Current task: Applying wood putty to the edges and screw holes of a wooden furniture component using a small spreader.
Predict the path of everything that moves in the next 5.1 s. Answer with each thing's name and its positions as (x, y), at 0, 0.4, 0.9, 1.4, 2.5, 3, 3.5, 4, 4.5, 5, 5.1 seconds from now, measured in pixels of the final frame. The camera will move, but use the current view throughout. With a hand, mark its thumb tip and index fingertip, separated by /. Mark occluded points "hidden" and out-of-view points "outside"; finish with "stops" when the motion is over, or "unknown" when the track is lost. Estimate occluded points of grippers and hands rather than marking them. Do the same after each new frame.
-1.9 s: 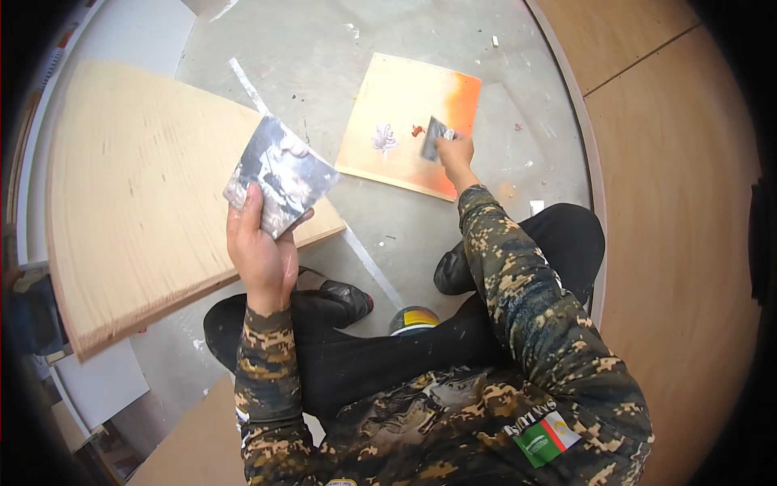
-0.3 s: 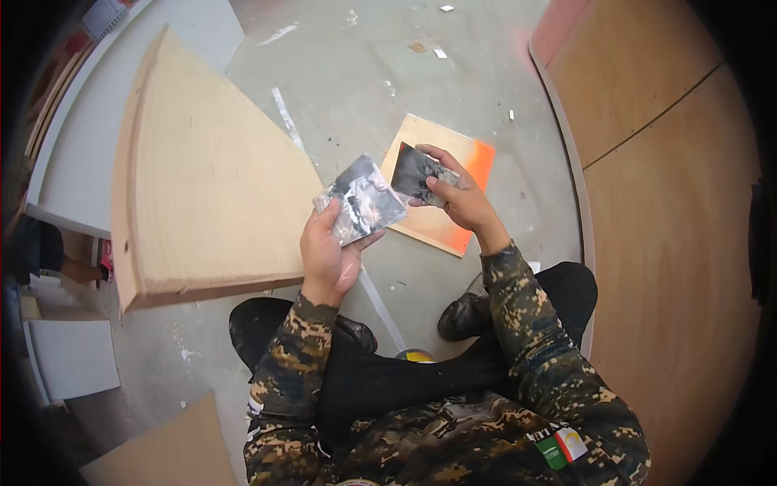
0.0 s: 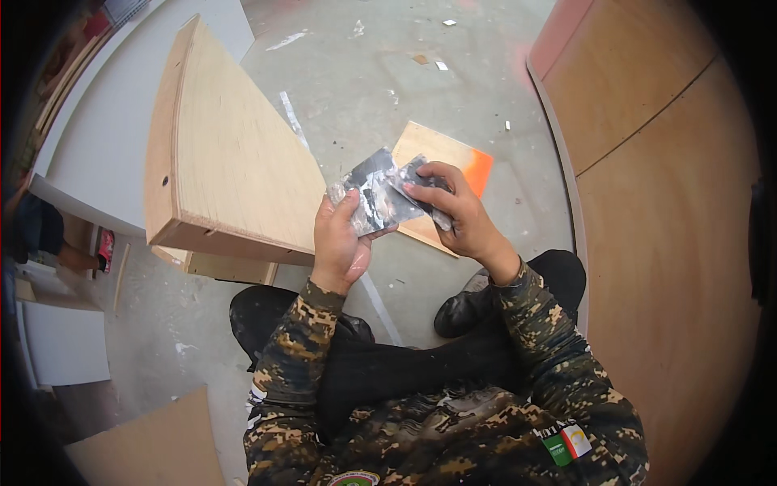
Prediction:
wide metal putty scraper with wrapped grip: (374, 194) (374, 193) (379, 194) (381, 202) (379, 196) (391, 211) (384, 209) (370, 202) (371, 200) (381, 204) (379, 207)
small metal putty spreader: (420, 188) (432, 196) (452, 194) (428, 202) (442, 183) (452, 211) (437, 202) (444, 193) (458, 215) (441, 202) (441, 211)
left hand: (353, 190)/(363, 176) (357, 190)/(357, 175) (355, 188)/(362, 173) (368, 199)/(368, 185) (360, 198)/(357, 183) (368, 203)/(375, 191) (366, 210)/(364, 191) (350, 202)/(346, 185) (350, 200)/(351, 184) (360, 209)/(356, 190) (363, 209)/(362, 192)
right hand: (429, 211)/(411, 187) (452, 219)/(425, 201) (459, 219)/(440, 196) (447, 230)/(414, 204) (460, 217)/(436, 193) (464, 234)/(443, 205) (463, 234)/(436, 212) (464, 221)/(440, 194) (454, 241)/(436, 207) (469, 238)/(444, 210) (457, 247)/(433, 222)

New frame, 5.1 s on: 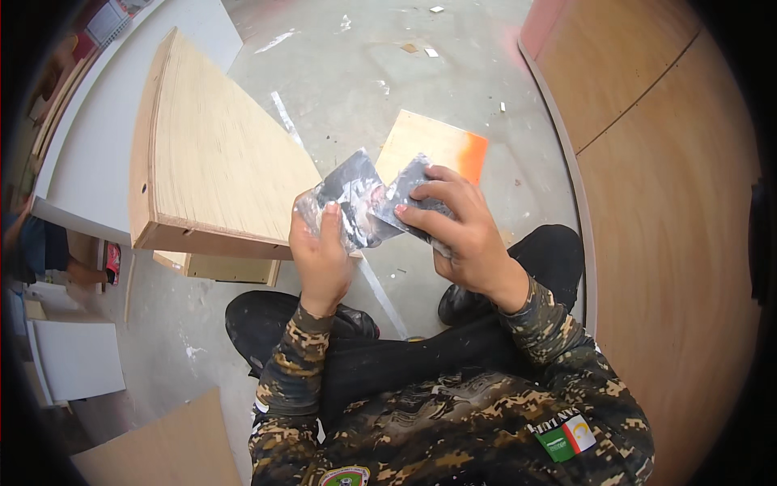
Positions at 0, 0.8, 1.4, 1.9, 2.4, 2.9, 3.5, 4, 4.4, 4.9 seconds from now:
wide metal putty scraper with wrapped grip: (350, 202) (336, 193) (345, 198) (342, 199) (332, 197) (352, 201) (339, 202) (332, 203) (368, 234) (340, 229)
small metal putty spreader: (413, 200) (396, 233) (438, 200) (435, 211) (438, 238) (443, 208) (439, 206) (437, 220) (452, 263) (397, 259)
left hand: (333, 205)/(332, 188) (320, 207)/(313, 190) (327, 206)/(324, 188) (321, 204)/(320, 185) (319, 208)/(314, 191) (335, 207)/(332, 191) (320, 209)/(313, 191) (312, 214)/(308, 196) (349, 239)/(340, 220) (318, 255)/(292, 235)
right hand: (434, 237)/(403, 213) (425, 248)/(391, 232) (451, 232)/(420, 199) (449, 238)/(410, 212) (433, 247)/(400, 229) (453, 237)/(423, 209) (449, 232)/(419, 205) (432, 241)/(411, 216) (441, 262)/(432, 235) (430, 265)/(393, 253)

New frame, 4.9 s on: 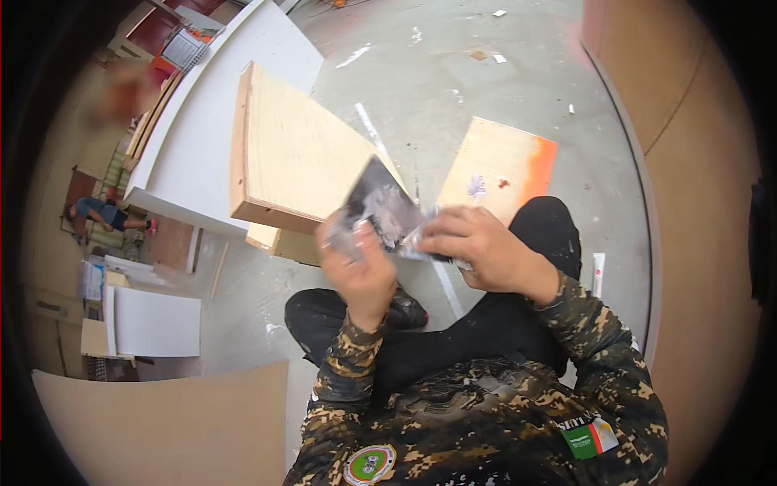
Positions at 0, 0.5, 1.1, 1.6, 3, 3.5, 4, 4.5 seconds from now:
wide metal putty scraper with wrapped grip: (374, 211) (178, 205) (183, 207) stops
small metal putty spreader: (427, 241) (279, 126) (270, 129) (267, 140) (277, 190) (272, 189) (270, 129) (290, 232)
left hand: (357, 229)/(339, 214) (166, 224)/(162, 212) (175, 223)/(178, 211) (178, 222)/(180, 210) (181, 227)/(183, 213) (179, 226)/(182, 212) (181, 226)/(184, 212) (183, 226)/(189, 210)
right hand: (458, 249)/(421, 234) (303, 139)/(280, 119) (282, 144)/(253, 122) (291, 144)/(261, 138) (300, 195)/(265, 181) (294, 208)/(275, 182) (292, 134)/(272, 125) (321, 232)/(277, 212)

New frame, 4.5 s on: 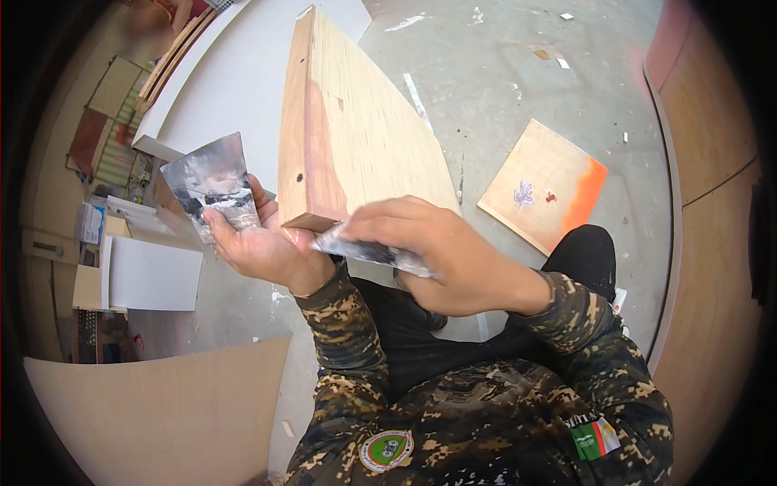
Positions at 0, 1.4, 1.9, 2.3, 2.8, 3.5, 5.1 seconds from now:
wide metal putty scraper with wrapped grip: (211, 185) (210, 187) (336, 233) (355, 206) (179, 175) (244, 132) (238, 132)
small metal putty spreader: (368, 250) (359, 239) (449, 245) (494, 170) (400, 96) (328, 76) (330, 72)
left hand: (205, 212)/(212, 186) (204, 216)/(208, 189) (299, 258)/(296, 211) (322, 234)/(296, 202) (149, 213)/(150, 185) (215, 150)/(225, 133) (214, 150)/(225, 136)
right hand: (405, 254)/(355, 223) (393, 253)/(347, 221) (463, 276)/(435, 270) (499, 204)/(483, 166) (419, 119)/(385, 84) (345, 77)/(320, 56) (359, 83)/(328, 72)

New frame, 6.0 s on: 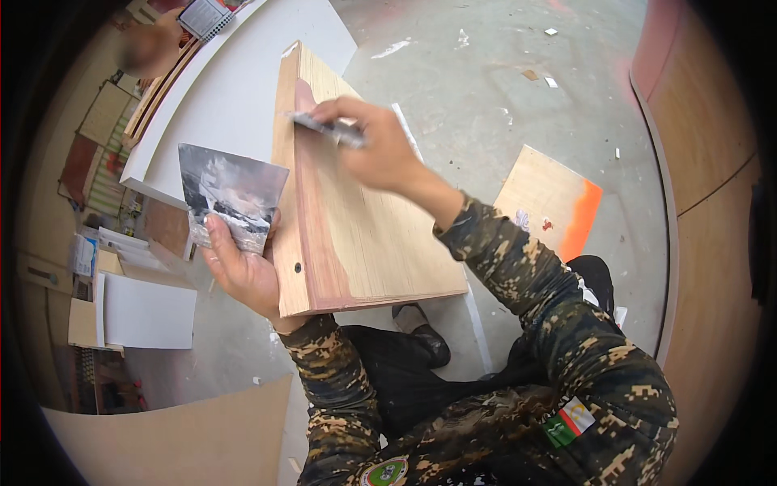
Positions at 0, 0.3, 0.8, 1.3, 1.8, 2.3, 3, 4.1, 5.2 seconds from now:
wide metal putty scraper with wrapped grip: (228, 198) (230, 196) (218, 205) (226, 251) (188, 271) (208, 238) (231, 226) (229, 233) (231, 233)
small metal putty spreader: (327, 128) (317, 83) (334, 196) (340, 279) (362, 109) (331, 129) (365, 200) (316, 69) (317, 58)
left hand: (206, 221)/(215, 201) (206, 219)/(213, 199) (201, 224)/(209, 204) (197, 285)/(195, 245) (172, 304)/(160, 271) (191, 263)/(187, 250) (200, 260)/(186, 235) (203, 266)/(171, 260) (203, 265)/(177, 256)
right hand: (339, 135)/(319, 118) (338, 91)/(317, 84) (361, 207)/(317, 185) (372, 296)/(320, 282) (370, 125)/(330, 98) (365, 147)/(325, 125) (420, 239)/(354, 205) (331, 83)/(316, 68) (333, 70)/(323, 59)

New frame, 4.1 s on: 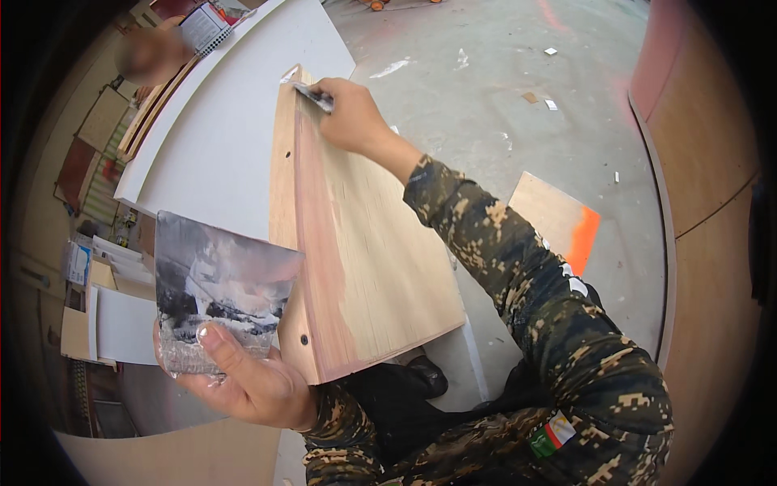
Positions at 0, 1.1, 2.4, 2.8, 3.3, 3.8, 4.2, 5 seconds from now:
small metal putty spreader: (313, 96) (315, 84) (313, 75) (310, 74) (306, 86) (309, 82) (309, 71) (310, 70)
right hand: (329, 112)/(313, 95) (332, 97)/(321, 85) (331, 81)/(314, 76) (327, 83)/(314, 78) (323, 94)/(312, 82) (329, 87)/(313, 84) (327, 82)/(310, 79) (330, 81)/(313, 76)

